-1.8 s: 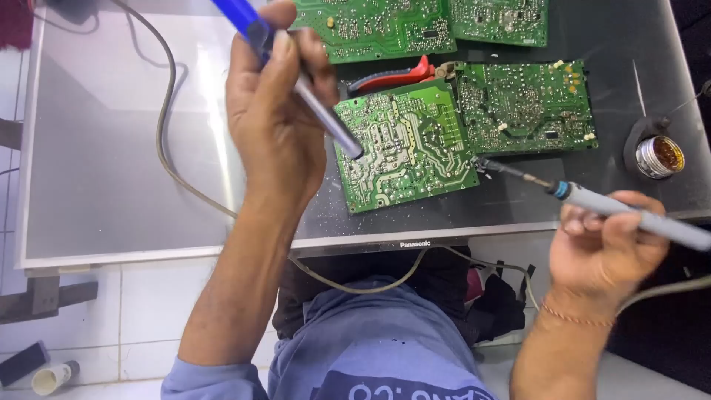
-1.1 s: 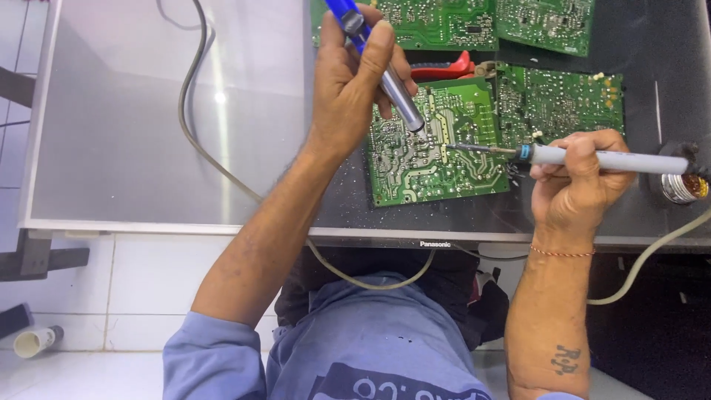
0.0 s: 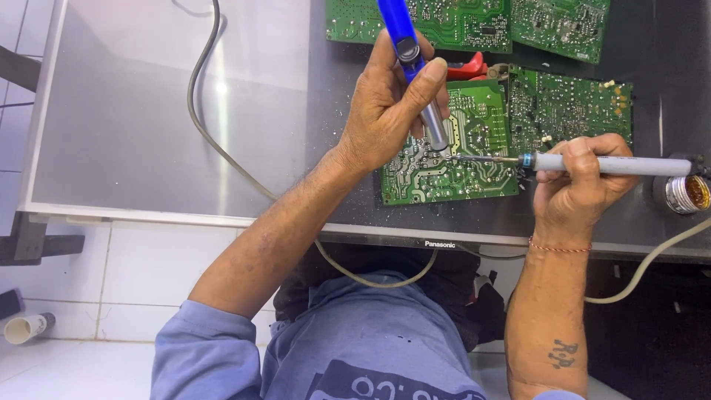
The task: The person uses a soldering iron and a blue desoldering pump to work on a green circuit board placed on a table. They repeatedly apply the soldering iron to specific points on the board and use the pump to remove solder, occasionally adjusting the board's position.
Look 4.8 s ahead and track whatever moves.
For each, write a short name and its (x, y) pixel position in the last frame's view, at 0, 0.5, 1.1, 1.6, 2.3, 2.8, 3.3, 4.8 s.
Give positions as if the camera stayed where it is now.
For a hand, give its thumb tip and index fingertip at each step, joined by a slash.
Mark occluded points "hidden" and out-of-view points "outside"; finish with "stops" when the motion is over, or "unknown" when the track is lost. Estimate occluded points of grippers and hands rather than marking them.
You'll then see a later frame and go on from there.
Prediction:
blue and silver desoldering pump: (414, 72) (416, 76) (406, 94) (402, 97) (401, 97) (403, 99) (391, 90) (367, 58)
grey soldering iron: (571, 163) (569, 163) (562, 185) (553, 198) (555, 196) stops
left hand: (438, 68)/(430, 62) (442, 74)/(431, 66) (439, 87)/(423, 79) (431, 91)/(416, 83) (430, 92)/(414, 81) (429, 93)/(414, 83) (409, 76)/(403, 72) (356, 18)/(380, 22)
right hand: (574, 143)/(580, 156) (574, 145)/(580, 161) (563, 168)/(562, 177) (556, 187)/(553, 188) (556, 189)/(555, 188) (557, 186)/(553, 183) stops

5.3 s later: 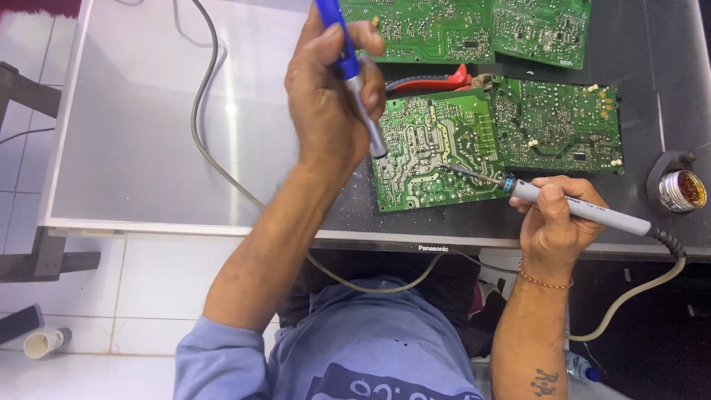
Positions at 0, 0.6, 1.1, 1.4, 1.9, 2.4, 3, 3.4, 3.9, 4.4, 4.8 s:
blue and silver desoldering pump: (350, 71) (400, 71) (405, 86) stops
grey soldering iron: (544, 198) (544, 197) (549, 197) (546, 197) (546, 197) (545, 197) (541, 198) (542, 193) (539, 203) (526, 224) (533, 215)
left hand: (337, 33)/outside (420, 69)/(407, 47) (430, 85)/(416, 65) (435, 92)/(418, 74) (428, 91)/(412, 71) (432, 98)/(415, 76) (433, 97)/(412, 74) (434, 100)/(412, 76) (437, 103)/(414, 78) stops
right hand: (549, 188)/(543, 188) (550, 186)/(544, 187) (552, 188)/(549, 188) (550, 186)/(545, 187) (551, 188)/(547, 190) (546, 189)/(547, 189) (540, 190)/(541, 190) (546, 181)/(540, 186) (541, 194)/(538, 195) (523, 217)/(523, 209) (535, 207)/(532, 204)

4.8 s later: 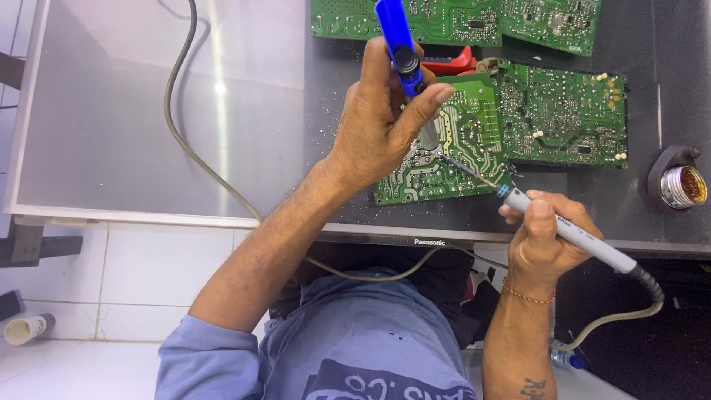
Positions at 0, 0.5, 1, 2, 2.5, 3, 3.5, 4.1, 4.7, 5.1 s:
blue and silver desoldering pump: (409, 74) (408, 74) (409, 74) (412, 74) (412, 75) (346, 29) (352, 51) (385, 69) (392, 80) (388, 85)
grey soldering iron: (535, 211) (517, 230) (516, 235) (525, 233) (536, 223) (534, 226) (532, 225) (536, 216) (536, 217) (531, 220)
left hand: (445, 92)/(419, 62) (444, 91)/(418, 63) (444, 92)/(418, 61) (446, 94)/(419, 65) (449, 94)/(420, 64) outside outside/(373, 45) (403, 56)/(386, 39) (415, 81)/(399, 65) (412, 84)/(394, 76)
right hand: (538, 203)/(534, 200) (509, 223)/(517, 215) (508, 220)/(514, 217) (517, 213)/(520, 208) (533, 201)/(531, 205) (529, 202)/(524, 205) (529, 202)/(526, 207) (540, 201)/(534, 204) (538, 202)/(531, 206) (535, 204)/(528, 207)

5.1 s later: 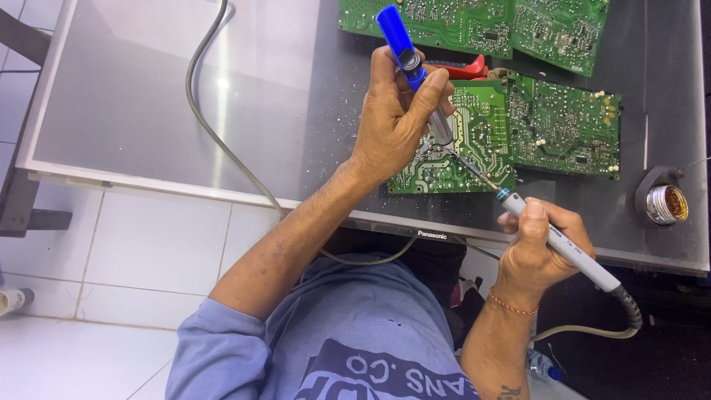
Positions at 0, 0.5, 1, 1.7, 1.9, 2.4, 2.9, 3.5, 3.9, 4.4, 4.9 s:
blue and silver desoldering pump: (416, 77) (410, 84) (407, 88) (390, 79) (386, 78) (387, 79) (391, 78) stops
grey soldering iron: (531, 219) (532, 219) (532, 220) (524, 227) (529, 230) (518, 216) (562, 172) (551, 173) stops
left hand: (439, 78)/(422, 70) (430, 78)/(416, 70) (422, 81)/(413, 73) (409, 73)/(398, 57) (406, 69)/(395, 56) (408, 72)/(397, 58) (408, 69)/(400, 53) stops
right hand: (536, 203)/(529, 207) (535, 204)/(530, 205) (534, 205)/(529, 205) (526, 211)/(525, 211) (532, 218)/(530, 215) (517, 204)/(515, 202) (561, 158)/(559, 168) (551, 160)/(544, 167) (545, 160)/(543, 162) (548, 157)/(545, 158) (552, 157)/(545, 161)

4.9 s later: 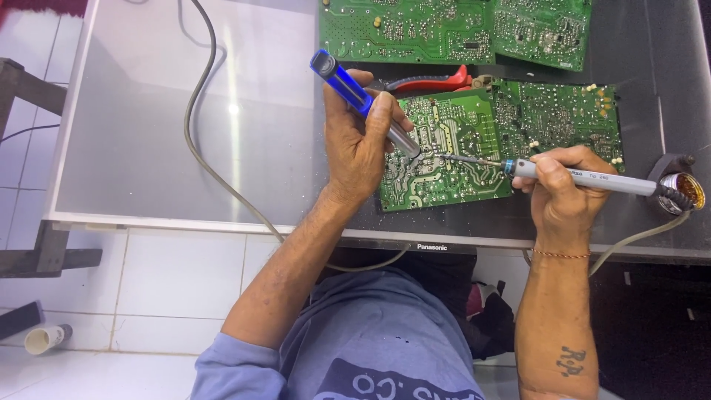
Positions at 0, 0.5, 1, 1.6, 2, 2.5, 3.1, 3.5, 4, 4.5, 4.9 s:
blue and silver desoldering pump: (368, 106) (367, 105) (368, 106) (366, 106) (366, 105) (365, 105) (366, 105) (328, 112) (370, 48) (354, 59) (344, 90)
grey soldering iron: (544, 172) (542, 176) (543, 176) (546, 173) (560, 178) (532, 209) (525, 219) (522, 221) (655, 164) (610, 169) (597, 184)
left hand: (381, 98)/(372, 81) (382, 97)/(370, 81) (381, 98)/(372, 80) (380, 97)/(370, 81) (381, 98)/(370, 80) (380, 98)/(369, 81) (381, 98)/(369, 81) (369, 100)/(350, 104) (388, 29)/(382, 25) (385, 14)/(376, 47) (381, 113)/(360, 90)
right hand: (544, 160)/(538, 164) (531, 168)/(532, 165) (535, 164)/(528, 163) (542, 159)/(538, 169) (556, 164)/(554, 171) (526, 199)/(524, 196) (517, 209)/(519, 204) (516, 210)/(515, 204) (674, 166)/(657, 156) (619, 160)/(603, 160) (613, 173)/(593, 174)

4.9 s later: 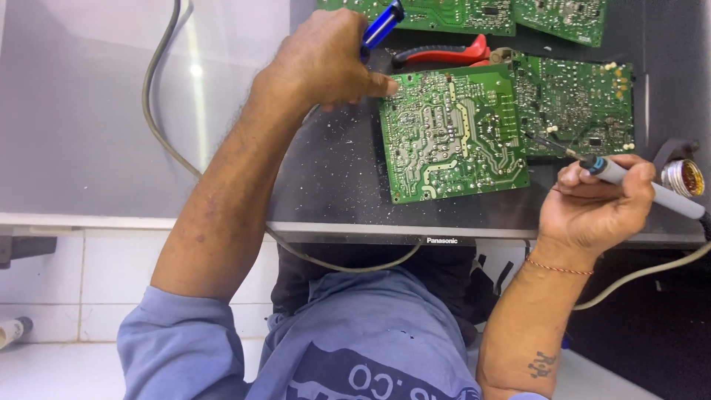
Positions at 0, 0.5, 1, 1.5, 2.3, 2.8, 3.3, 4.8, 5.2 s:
blue and silver desoldering pump: (350, 63) (362, 68) (353, 53) (339, 25) (367, 148) (373, 136) (386, 54) (347, 104) (408, 100)
grey soldering iron: (622, 178) (601, 185) (548, 203) (607, 186) (591, 193) (620, 205) (613, 203) (541, 237) (542, 237)
square green circuit board with light traces: (453, 134) (454, 135) (435, 123) (433, 122) (438, 125) (450, 110) (458, 75) (436, 136) (436, 136)
left hand: (393, 93)/(368, 64) (401, 98)/(386, 80) (392, 67)/(375, 44) (389, 24)/(359, 29) (394, 190)/(420, 127) (397, 160)/(409, 131) (403, 56)/(428, 56) (391, 72)/(402, 87) (447, 88)/(438, 101)
right hand: (643, 167)/(617, 166) (628, 188)/(603, 169) (568, 206)/(553, 192) (623, 181)/(601, 176) (597, 186)/(583, 184) (643, 192)/(614, 191) (633, 194)/(610, 193) (536, 231)/(535, 223) (542, 231)/(538, 225)

